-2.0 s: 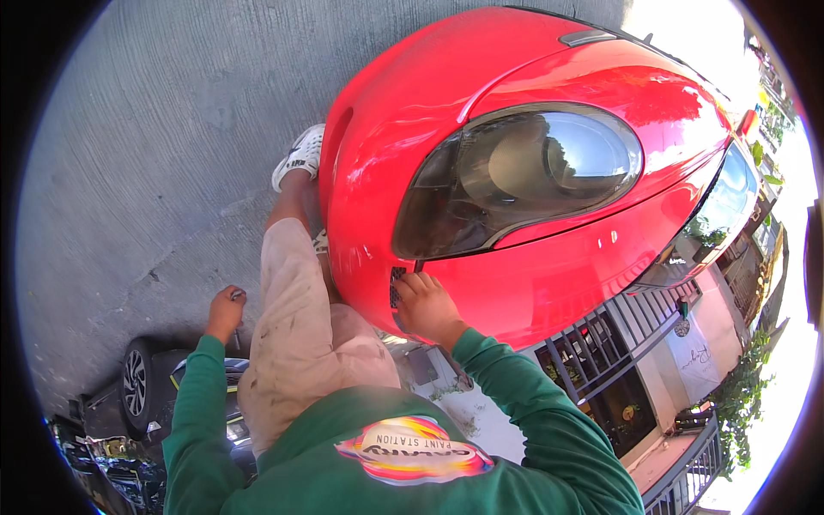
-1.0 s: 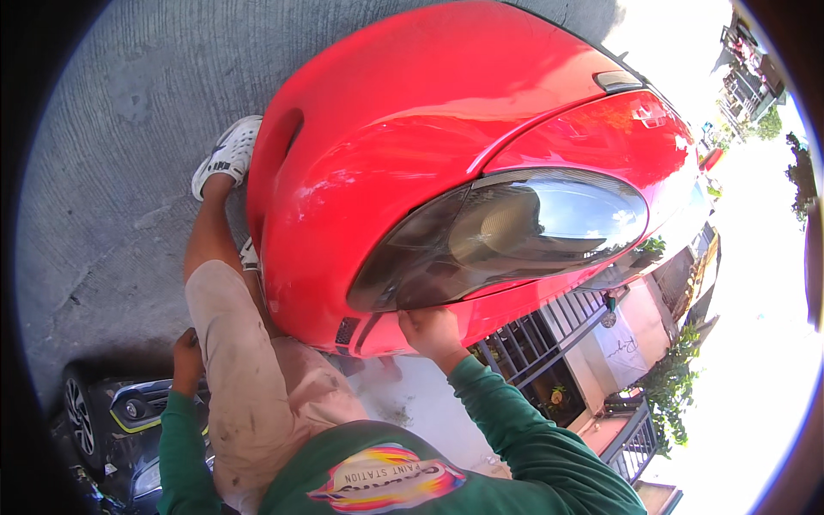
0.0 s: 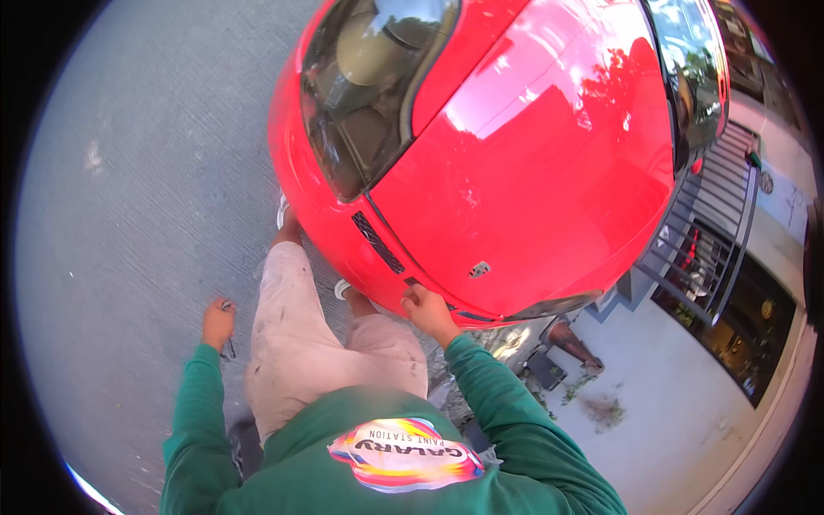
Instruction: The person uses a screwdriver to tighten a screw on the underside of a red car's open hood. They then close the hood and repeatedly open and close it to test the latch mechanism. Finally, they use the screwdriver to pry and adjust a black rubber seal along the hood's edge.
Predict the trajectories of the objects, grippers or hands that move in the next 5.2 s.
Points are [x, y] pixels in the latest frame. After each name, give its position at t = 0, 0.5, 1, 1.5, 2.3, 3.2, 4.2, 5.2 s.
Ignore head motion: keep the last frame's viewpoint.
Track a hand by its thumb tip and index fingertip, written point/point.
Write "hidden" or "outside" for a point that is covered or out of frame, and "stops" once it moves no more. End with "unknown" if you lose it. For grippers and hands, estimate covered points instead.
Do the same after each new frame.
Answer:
L-shaped metal socket wrench: [229, 337] [242, 366] [233, 401] [244, 411] [271, 400] [132, 285] [697, 442] hidden
red car hood: [547, 167] [547, 167] [547, 167] [547, 167] [547, 167] [556, 139] [616, 102] [788, 186]
left hand: [232, 307]/[233, 305] [257, 339]/[256, 334] [252, 369]/[248, 363] [262, 377]/[257, 368] [296, 367]/[290, 356] [174, 256]/[172, 242] [683, 453]/[700, 426] unknown
right hand: [405, 299]/[407, 294] [475, 311]/[479, 311] [481, 304]/[477, 300] [483, 303]/[484, 302] [449, 283]/[436, 273] [432, 261]/[417, 244] [587, 274]/[576, 252] unknown

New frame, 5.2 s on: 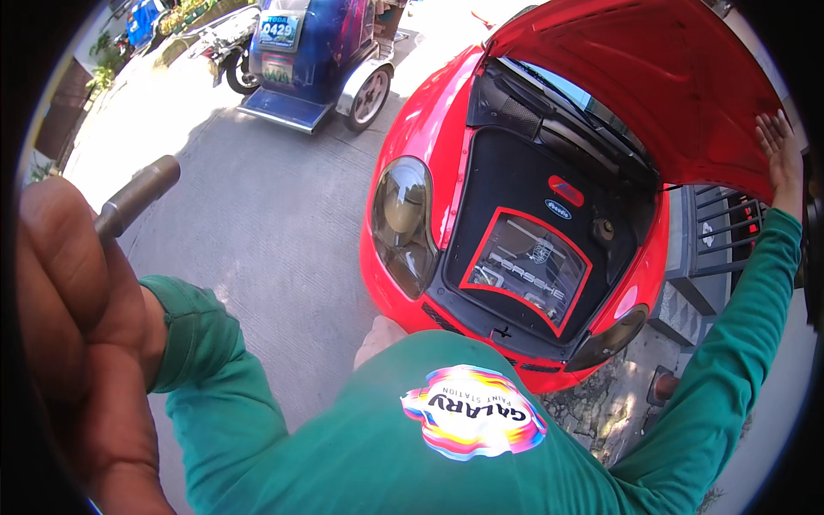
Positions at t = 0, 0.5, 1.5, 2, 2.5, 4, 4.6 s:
L-shaped metal socket wrench: [126, 206] [152, 15] hidden hidden hidden hidden hidden
black rubber seal strip: [456, 219] [456, 219] [456, 219] [456, 219] [456, 219] [456, 219] [483, 184]
left hand: [87, 287]/[77, 191] [278, 17]/outside unknown

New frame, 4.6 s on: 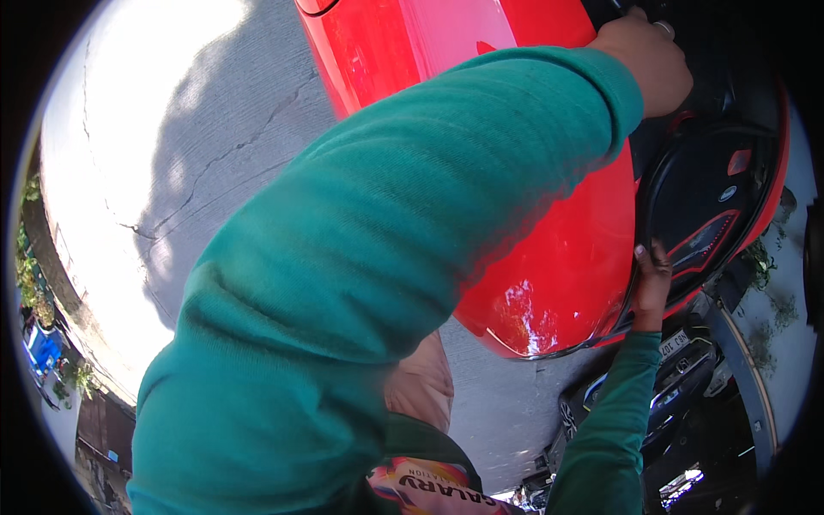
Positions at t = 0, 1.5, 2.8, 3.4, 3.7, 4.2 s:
black rubber seal strip: [640, 245] [649, 211] [597, 195] [590, 206] [602, 218] [595, 217]
left hand: [658, 77]/[657, 66] [663, 97]/[657, 88] [646, 146]/[661, 92] [652, 107]/[645, 79] [664, 180]/[679, 176] [618, 228]/[624, 210]
right hand: [638, 244]/[638, 233] [685, 135]/[680, 142] [662, 132]/[647, 133] [620, 163]/[626, 155] [618, 199]/[624, 192] [609, 253]/[614, 252]

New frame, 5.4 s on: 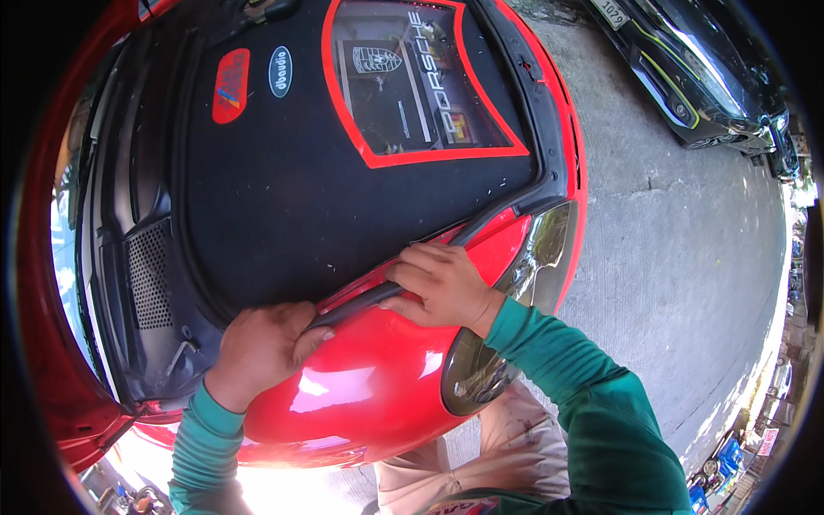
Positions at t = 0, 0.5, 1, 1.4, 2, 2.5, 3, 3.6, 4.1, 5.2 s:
black rubber seal strip: [367, 299] [394, 270] [425, 281] [419, 307] [432, 292] [344, 293] [350, 304] [330, 305] [345, 289] [358, 300]
left hand: [333, 335]/[301, 334] [331, 328]/[300, 326] [355, 330]/[326, 315] [345, 360]/[312, 348] [347, 361]/[314, 359] [254, 358]/[225, 351] [267, 375]/[241, 354] [271, 402]/[240, 377] [273, 393]/[251, 377] [190, 270]/[172, 251]
right hand: [385, 307]/[401, 279] [453, 253]/[474, 228] [486, 282]/[515, 263] [495, 273]/[508, 253] [518, 241]/[531, 233] [486, 254]/[483, 226] [272, 374]/[263, 346] [267, 392]/[267, 369] [276, 394]/[275, 372] [283, 372]/[282, 364]

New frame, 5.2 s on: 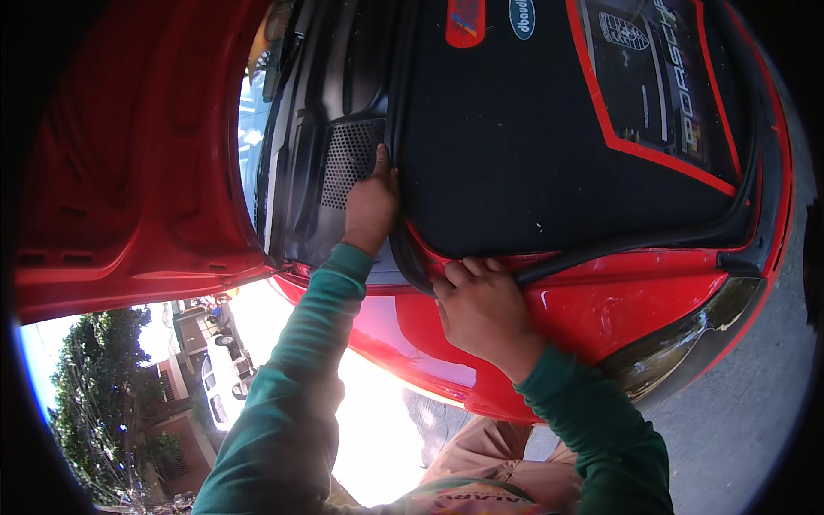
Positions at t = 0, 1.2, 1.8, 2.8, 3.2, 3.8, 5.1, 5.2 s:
black rubber seal strip: [547, 267] [553, 273] [560, 274] [585, 259] [591, 262] [570, 280] [560, 256] [559, 251]
left hand: [394, 172]/[379, 148] [388, 177]/[379, 154] [362, 15]/outside outside outside [418, 154]/[412, 124] [426, 174]/[398, 140] [402, 156]/[379, 132]
right hand: [447, 299]/[449, 291] [445, 303]/[450, 298] [451, 303]/[457, 297] [446, 311]/[450, 304] [450, 311]/[455, 304] [462, 295]/[458, 278] [484, 271]/[476, 266] [488, 270]/[476, 260]

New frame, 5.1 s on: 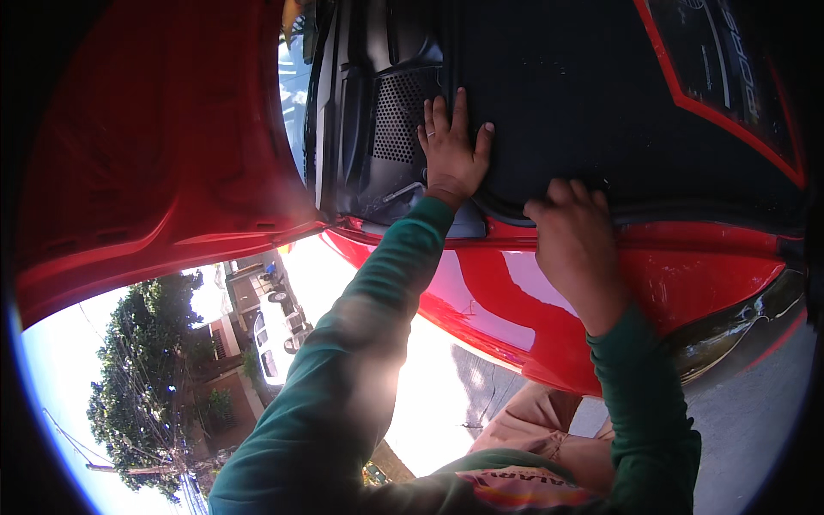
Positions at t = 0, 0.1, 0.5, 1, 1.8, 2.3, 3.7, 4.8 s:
black rubber seal strip: [624, 216] [624, 211] [625, 215] [604, 231] [531, 240] [526, 166] [537, 230] [628, 204]
left hand: [485, 121]/[454, 87] [459, 103]/[433, 80] [454, 93]/[433, 75] [452, 93]/[433, 83] [498, 227]/[501, 213] [545, 194]/[550, 180] [509, 217]/[492, 180] [517, 151]/[514, 116]
right hand: [547, 225]/[540, 219] [552, 224]/[539, 213] [548, 228]/[535, 215] [503, 236]/[498, 217] [484, 167]/[471, 137] [508, 161]/[493, 128] [374, 117]/[344, 87] [550, 217]/[534, 195]

